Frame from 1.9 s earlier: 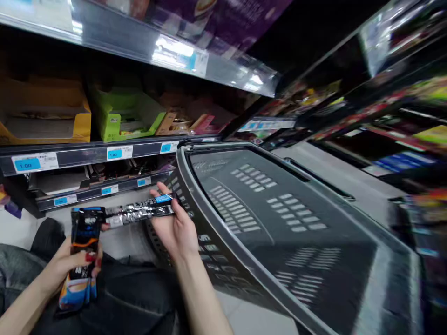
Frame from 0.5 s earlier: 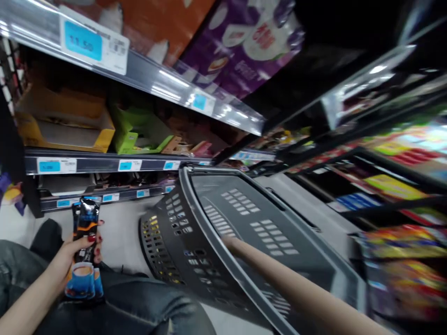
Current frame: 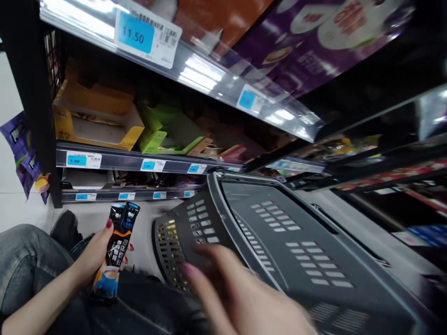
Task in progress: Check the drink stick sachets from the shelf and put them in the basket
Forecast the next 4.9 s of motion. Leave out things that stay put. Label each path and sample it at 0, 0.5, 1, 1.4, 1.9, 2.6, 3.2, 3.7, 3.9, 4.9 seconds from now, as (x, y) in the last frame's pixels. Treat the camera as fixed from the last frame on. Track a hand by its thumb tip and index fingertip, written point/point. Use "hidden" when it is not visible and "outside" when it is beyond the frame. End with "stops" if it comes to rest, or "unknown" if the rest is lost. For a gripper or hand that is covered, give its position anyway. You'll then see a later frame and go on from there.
black and blue drink stick sachet: hidden (139, 249) (142, 244) (146, 224) (141, 224) (141, 225) (139, 224) (135, 223) (136, 222) (154, 221)
bunch of black and blue drink sachets: (116, 249) (115, 250) (116, 240) (100, 234) (92, 229) (93, 231) (92, 231) (92, 232) (92, 231) (103, 245)
left hand: (111, 219)/(126, 238) (138, 255)/(135, 243) (132, 255)/(126, 244) (118, 226)/(108, 229) (106, 214)/(97, 215) (108, 213)/(98, 214) (104, 213)/(96, 213) (105, 214)/(96, 211) (106, 215)/(95, 213) (116, 228)/(115, 231)
right hand: (161, 250)/(169, 239) (160, 225)/(156, 217) (156, 227)/(162, 231) (168, 219)/(173, 224) (165, 229)/(168, 233) (166, 230)/(169, 235) (164, 227)/(166, 232) (159, 224)/(161, 229) (161, 225)/(164, 229) (187, 234)/(190, 217)

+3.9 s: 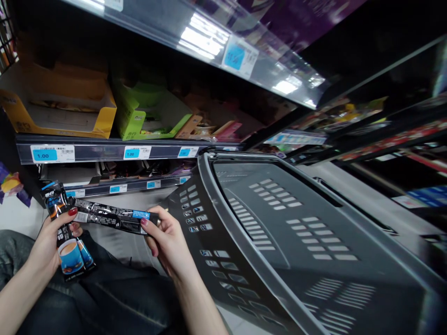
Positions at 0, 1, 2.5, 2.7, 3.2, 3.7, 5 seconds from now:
black and blue drink stick sachet: (114, 217) (134, 213) (160, 244) (151, 230) (134, 227) (127, 225) hidden
bunch of black and blue drink sachets: (66, 232) (80, 246) (99, 272) (96, 259) (67, 234) (67, 232) (88, 255)
left hand: (81, 212)/(70, 212) (94, 225)/(95, 228) (122, 255)/(120, 252) (116, 247)/(106, 249) (88, 222)/(82, 218) (84, 217)/(77, 212) (103, 235)/(107, 227)
right hand: (140, 217)/(146, 220) (167, 225)/(171, 205) (183, 208)/(170, 211) (186, 209)/(162, 200) (180, 221)/(140, 206) (173, 222)/(132, 201) unknown

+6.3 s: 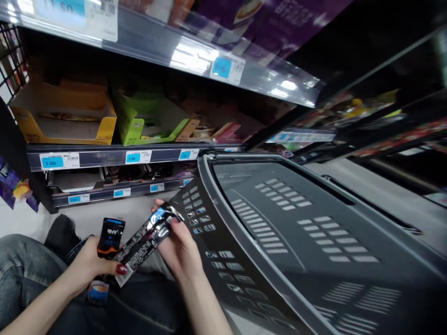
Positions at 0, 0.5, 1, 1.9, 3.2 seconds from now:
black and blue drink stick sachet: (145, 242) (128, 222) (125, 224) (124, 226) (149, 239)
bunch of black and blue drink sachets: (105, 261) (82, 241) (75, 233) (76, 236) (95, 252)
left hand: (125, 267)/(122, 249) (95, 226)/(94, 226) (88, 216)/(82, 216) (88, 214)/(82, 215) (116, 260)/(113, 243)
right hand: (174, 215)/(162, 207) (162, 219)/(158, 217) (157, 226)/(151, 224) (155, 229)/(152, 235) (173, 226)/(161, 210)

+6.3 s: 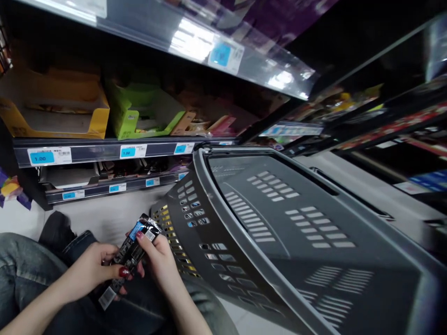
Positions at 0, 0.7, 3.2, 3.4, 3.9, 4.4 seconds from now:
bunch of black and blue drink sachets: (126, 261) (123, 234) hidden hidden hidden hidden
left hand: (132, 267)/(139, 266) (91, 224)/(89, 215) (128, 287)/(136, 273) (115, 276)/(123, 264) (108, 263)/(113, 250) (107, 264)/(112, 249)
right hand: (136, 232)/(130, 242) (151, 240)/(140, 233) unknown

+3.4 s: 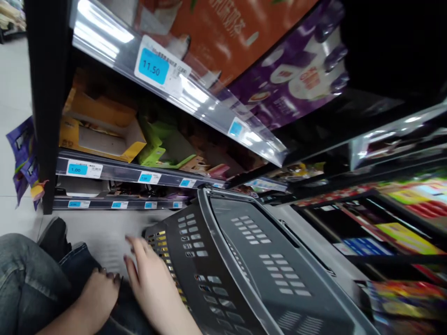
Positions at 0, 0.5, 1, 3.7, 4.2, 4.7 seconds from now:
bunch of black and orange coffee sachets: hidden hidden hidden (110, 260) (104, 261) (115, 271)
black and orange coffee stick sachet: hidden hidden hidden hidden (124, 231) (130, 273)
left hand: (112, 295)/(119, 282) (106, 279)/(109, 266) (105, 280)/(109, 265) (120, 246)/(123, 246) (108, 236)/(114, 238) (112, 243)/(118, 243)

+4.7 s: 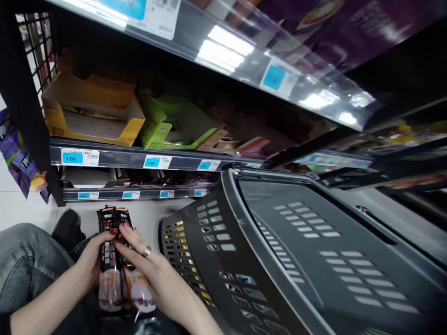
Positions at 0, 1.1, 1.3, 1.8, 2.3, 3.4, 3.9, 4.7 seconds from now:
bunch of black and orange coffee sachets: (119, 262) (112, 281) (113, 288) (106, 265) (98, 255) stops
black and orange coffee stick sachet: (135, 265) (173, 242) (174, 233) (163, 226) (153, 221) (149, 220) stops
left hand: (117, 234)/(124, 234) (121, 268)/(140, 254) (122, 291)/(146, 271) (111, 250)/(119, 243) (102, 242)/(107, 227) (105, 241)/(108, 230) (109, 240)/(110, 232) (105, 237)/(104, 217)
right hand: (136, 264)/(112, 243) (182, 220)/(174, 214) (179, 223)/(177, 213) (192, 229)/(175, 219) (185, 227)/(170, 224) (180, 224)/(167, 223) stops

